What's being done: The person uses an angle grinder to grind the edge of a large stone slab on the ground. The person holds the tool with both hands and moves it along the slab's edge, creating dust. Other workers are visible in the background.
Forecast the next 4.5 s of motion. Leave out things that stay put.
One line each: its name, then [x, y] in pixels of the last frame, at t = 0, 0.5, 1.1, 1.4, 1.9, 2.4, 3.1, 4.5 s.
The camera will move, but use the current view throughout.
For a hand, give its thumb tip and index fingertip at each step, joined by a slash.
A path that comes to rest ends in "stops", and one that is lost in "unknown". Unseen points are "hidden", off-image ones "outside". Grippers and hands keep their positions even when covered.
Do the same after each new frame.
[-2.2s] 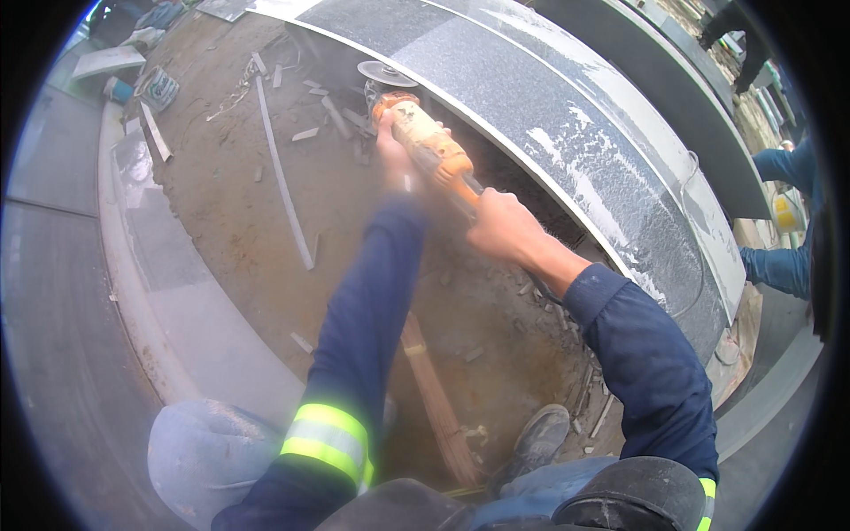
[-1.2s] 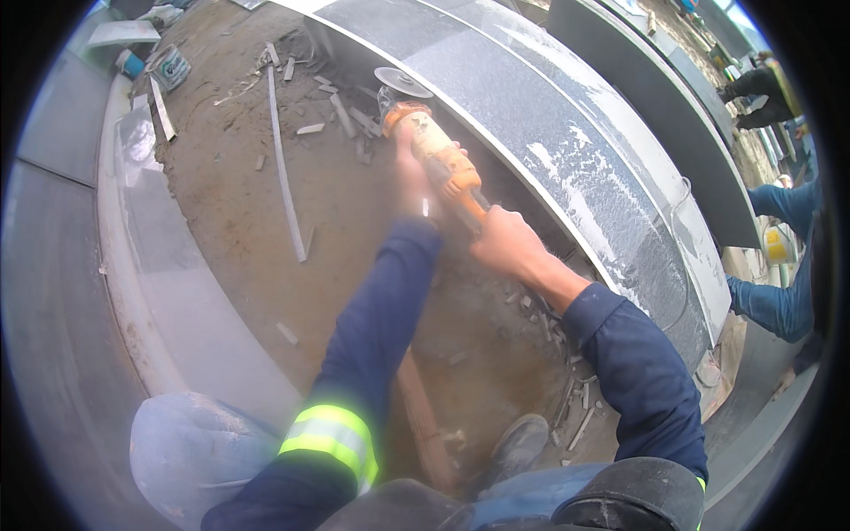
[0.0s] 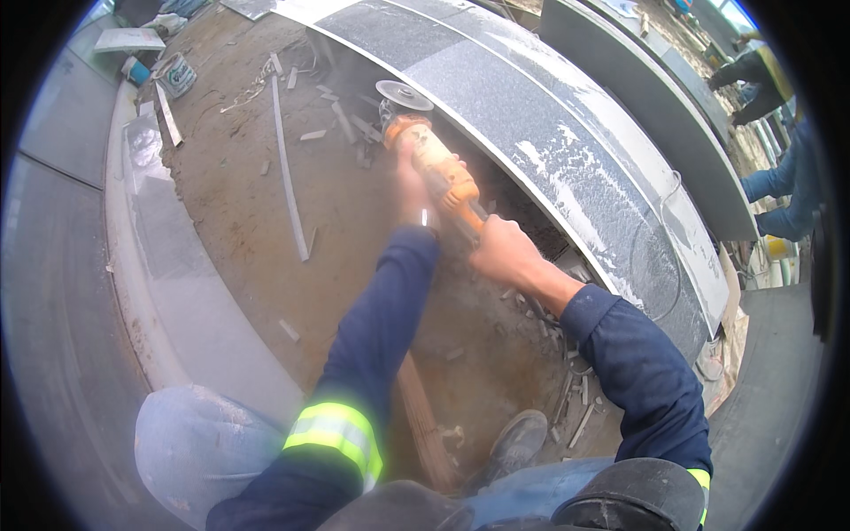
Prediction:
right hand: [480, 250]/[492, 240] [471, 238]/[478, 228] [470, 236]/[478, 229] unknown

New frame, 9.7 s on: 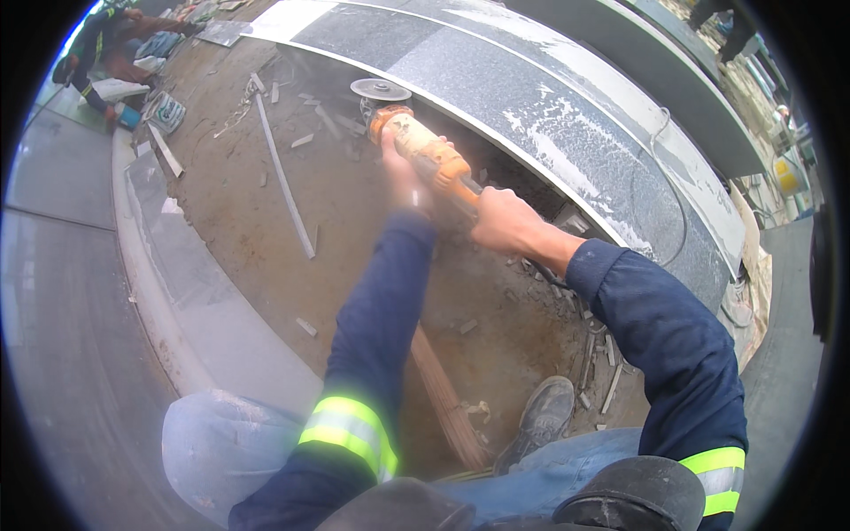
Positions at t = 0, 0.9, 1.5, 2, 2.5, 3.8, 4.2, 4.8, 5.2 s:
orange angle grinder: [425, 145] [416, 136] [413, 132] [420, 139] [426, 143] [416, 136] [418, 133] [424, 140] [427, 147]
right hand: [485, 228]/[490, 217] [472, 209]/[477, 203] [466, 209]/[472, 196] [478, 215]/[487, 209] [486, 220]/[495, 214] [471, 211]/[478, 209] [470, 212]/[480, 212] [480, 222]/[491, 217] [485, 232]/[496, 226]

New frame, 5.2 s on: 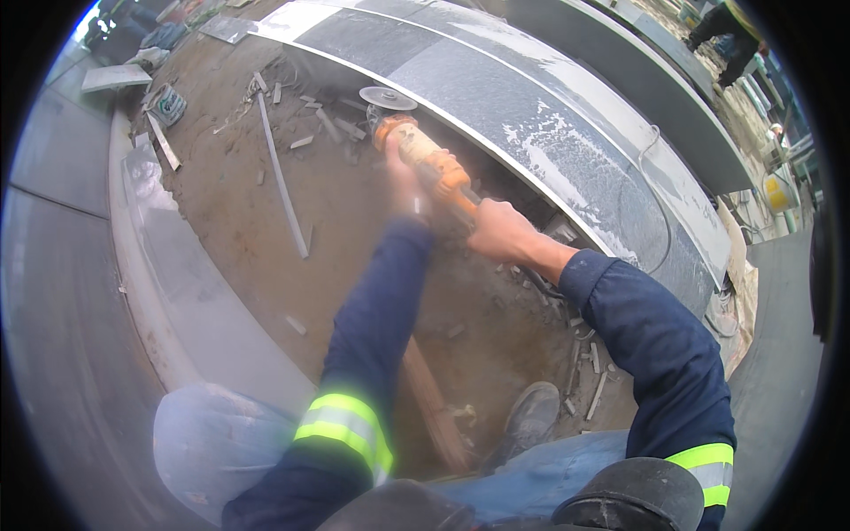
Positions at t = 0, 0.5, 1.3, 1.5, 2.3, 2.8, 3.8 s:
orange angle grinder: [426, 154] [435, 160] [441, 161] [437, 159] [426, 151] [421, 145] [415, 140]
right hand: [478, 238]/[488, 233] [487, 243]/[497, 232] [498, 247]/[501, 239] [494, 245]/[498, 237] [476, 236]/[482, 230] [471, 225]/[475, 223] [466, 217]/[470, 217]

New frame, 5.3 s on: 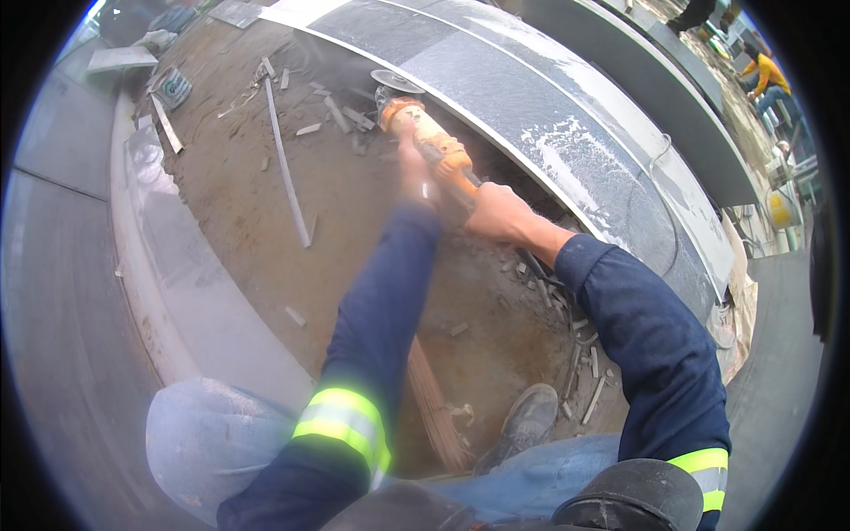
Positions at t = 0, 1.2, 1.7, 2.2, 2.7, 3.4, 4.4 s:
orange angle grinder: [432, 138] [445, 151] [441, 147] [433, 137] [429, 136] [443, 150] [443, 148]
left hand: [398, 119]/[444, 135] [409, 134]/[454, 148] [407, 129]/[453, 145] [400, 121]/[446, 137] [398, 119]/[444, 136] [408, 132]/[452, 148] [409, 128]/[452, 146]
right hand: [480, 226]/[484, 226] [500, 240]/[503, 234] [494, 237]/[497, 235] [484, 225]/[488, 223] [480, 221]/[481, 221] [489, 242]/[498, 238] [490, 236]/[492, 236]

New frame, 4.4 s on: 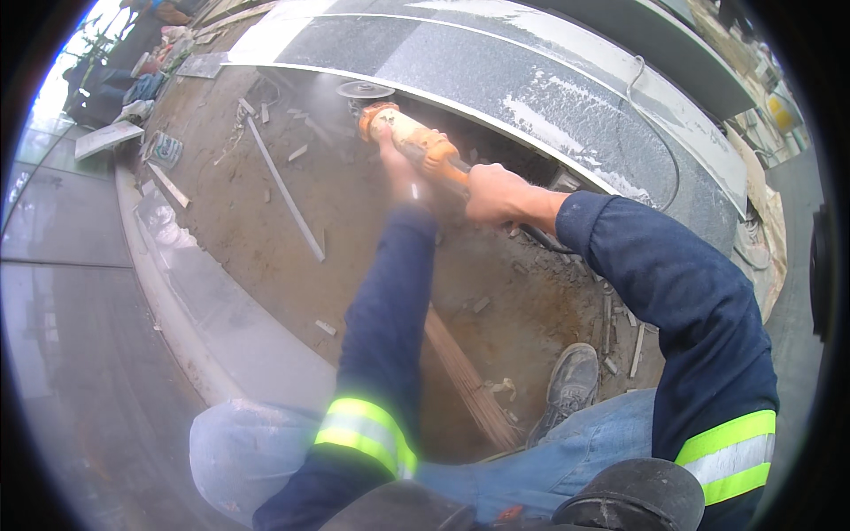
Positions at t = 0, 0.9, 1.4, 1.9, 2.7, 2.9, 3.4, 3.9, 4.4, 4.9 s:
right hand: [481, 206]/[486, 205] [462, 194]/[467, 192] [470, 199]/[476, 199] [486, 210]/[490, 210] [487, 214]/[491, 214] [484, 214]/[488, 212] [475, 199]/[480, 198] [475, 199]/[481, 196] [485, 205]/[491, 203] [492, 212]/[498, 209]

